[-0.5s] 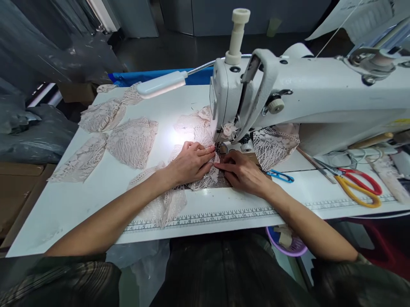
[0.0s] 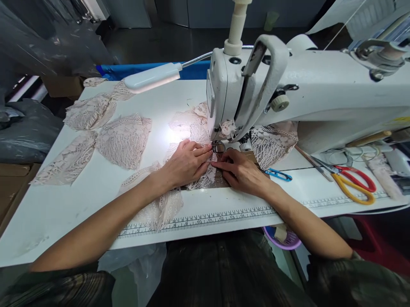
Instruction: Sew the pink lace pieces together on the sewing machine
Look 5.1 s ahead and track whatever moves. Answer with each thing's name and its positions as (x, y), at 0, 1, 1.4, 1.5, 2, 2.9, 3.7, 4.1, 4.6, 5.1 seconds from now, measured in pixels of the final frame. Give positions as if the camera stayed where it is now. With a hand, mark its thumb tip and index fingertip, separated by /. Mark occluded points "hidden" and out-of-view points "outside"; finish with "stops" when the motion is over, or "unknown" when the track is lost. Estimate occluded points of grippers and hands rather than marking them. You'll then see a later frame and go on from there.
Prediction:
pink lace garment piece: (204, 166) (201, 159) (198, 157) (200, 160) (198, 148) (198, 147) (198, 144) (198, 143) (193, 145) (195, 150)
blue thread snips: (277, 175) (277, 175) (277, 175) (277, 175) (277, 175) (277, 175) (277, 175) (276, 171) (272, 178) (224, 156)
left hand: (210, 164)/(215, 156) (205, 141)/(203, 139) (206, 132)/(207, 133) (208, 146)/(209, 146) (212, 161)/(213, 162) (214, 169)/(215, 169) (215, 168)/(215, 167) (215, 174)/(213, 172) (207, 167)/(217, 170) (214, 160)/(206, 147)
right hand: (224, 171)/(211, 166) (231, 158)/(226, 149) (232, 159)/(225, 150) (231, 160)/(225, 152) (232, 158)/(225, 155) (225, 163)/(215, 156) (237, 154)/(226, 155) (267, 172)/(255, 166) (277, 189)/(276, 187) (227, 162)/(227, 164)

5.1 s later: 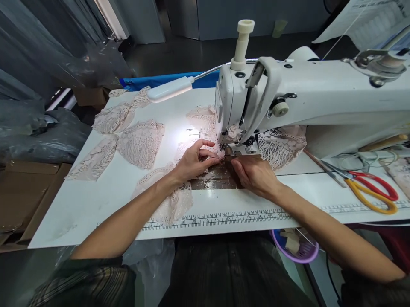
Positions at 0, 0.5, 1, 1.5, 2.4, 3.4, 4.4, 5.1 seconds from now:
pink lace garment piece: (204, 152) (203, 153) (201, 155) (209, 157) (206, 148) (199, 148) (199, 147) (197, 144)
blue thread snips: (231, 159) (225, 157) (220, 157) (235, 162) (278, 176) stops
left hand: (221, 161)/(214, 149) (219, 158)/(213, 146) (218, 159)/(213, 145) (219, 163)/(214, 156) (222, 165)/(223, 168) (221, 175)/(221, 172) (218, 168)/(220, 161) (218, 166)/(222, 157)
right hand: (233, 164)/(233, 166) (221, 159)/(226, 155) (218, 157)/(224, 158) (266, 177)/(267, 183) (233, 162)/(223, 157) (234, 167)/(221, 161) (232, 165)/(222, 159) (239, 148)/(239, 156)

